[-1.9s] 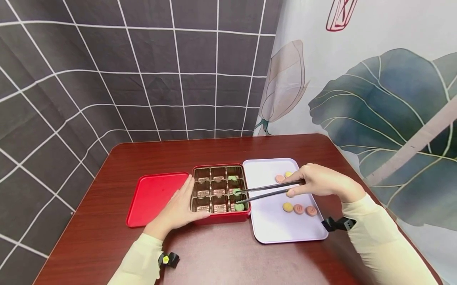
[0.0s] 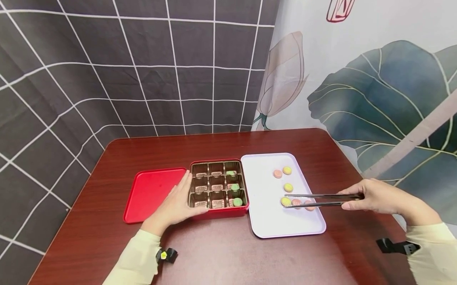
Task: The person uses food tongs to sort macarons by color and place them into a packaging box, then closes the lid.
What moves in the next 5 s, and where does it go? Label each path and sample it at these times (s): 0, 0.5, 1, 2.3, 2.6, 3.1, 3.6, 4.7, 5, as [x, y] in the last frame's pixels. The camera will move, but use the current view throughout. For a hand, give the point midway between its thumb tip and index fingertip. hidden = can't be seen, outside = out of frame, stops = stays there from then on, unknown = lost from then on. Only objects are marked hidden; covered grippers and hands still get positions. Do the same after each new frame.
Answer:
black metal food tongs: [323, 200] [322, 200] [321, 200] [314, 196] [311, 195] [303, 189] [296, 180] [268, 165] [260, 163]
yellow macaron: [286, 202] [286, 202] [287, 202] [281, 197] [278, 196] [271, 191] [265, 181] [238, 168] [231, 168]
right hand: [344, 205] [342, 204] [341, 204] [335, 201] [331, 199] [322, 194] [315, 185] [287, 169] [278, 167]

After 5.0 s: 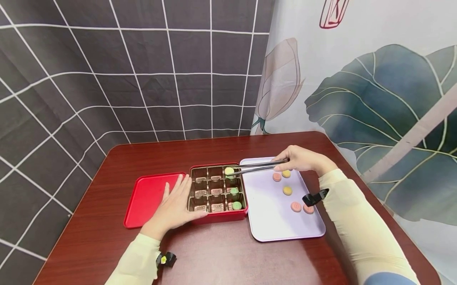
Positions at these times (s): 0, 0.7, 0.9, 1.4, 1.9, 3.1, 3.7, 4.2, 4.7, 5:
black metal food tongs: [258, 166] [248, 166] [246, 166] [241, 166] [238, 165] [237, 164] [237, 164] [237, 164] [243, 163] [260, 162]
yellow macaron: [229, 171] [220, 171] [218, 171] [214, 172] [213, 174] [213, 174] [214, 175] [215, 176] stops
right hand: [276, 169] [265, 168] [263, 168] [257, 168] [253, 166] [251, 165] [252, 165] [252, 165] [260, 164] [278, 165]

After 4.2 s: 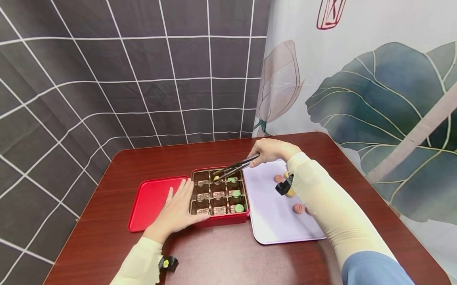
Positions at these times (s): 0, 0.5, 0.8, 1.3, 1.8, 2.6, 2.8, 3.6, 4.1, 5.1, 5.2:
black metal food tongs: [238, 166] [243, 165] [260, 164] [296, 168] [317, 172] [322, 177] stops
right hand: [253, 167] [260, 166] [278, 167] [314, 173] [336, 179] [341, 183] [341, 183] [338, 185] stops

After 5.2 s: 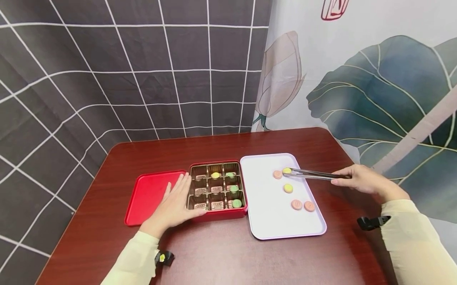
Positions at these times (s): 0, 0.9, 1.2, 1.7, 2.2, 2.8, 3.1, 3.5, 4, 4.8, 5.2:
black metal food tongs: [318, 175] [308, 170] [300, 171] [284, 169] [266, 173] [252, 176] [247, 176] [241, 177] [239, 176] stops
yellow macaron: [287, 170] [275, 166] [267, 167] [253, 168] [235, 175] [221, 181] [217, 183] [214, 185] stops
right hand: [336, 182] [325, 178] [317, 177] [302, 176] [284, 179] [269, 179] [264, 180] [258, 180] [255, 177] [251, 174] [250, 174]

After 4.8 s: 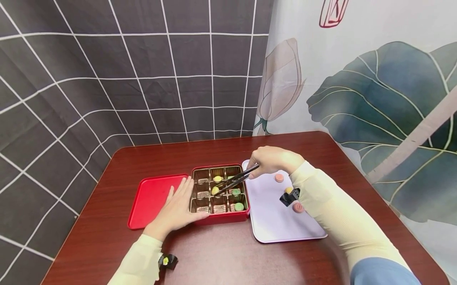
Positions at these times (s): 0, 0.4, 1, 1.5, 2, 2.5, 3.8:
black metal food tongs: [238, 179] [237, 179] [238, 179] [239, 178] [258, 174] [289, 179] [324, 191]
right hand: [252, 177] [252, 177] [252, 177] [254, 176] [276, 178] [308, 183] [344, 199]

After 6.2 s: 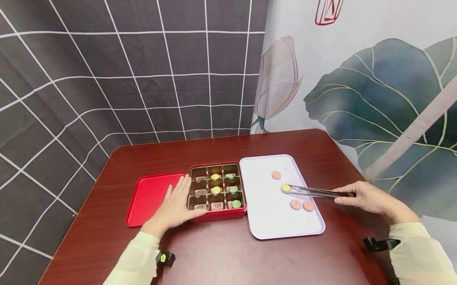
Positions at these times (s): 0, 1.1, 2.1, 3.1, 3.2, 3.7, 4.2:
black metal food tongs: [320, 192] [307, 185] [286, 183] [260, 188] [259, 188] [250, 192] [244, 194]
yellow macaron: [286, 188] [274, 182] [253, 182] [227, 192] [225, 193] [218, 199] [214, 204]
right hand: [337, 200] [326, 193] [306, 189] [280, 193] [279, 193] [268, 195] [263, 196]

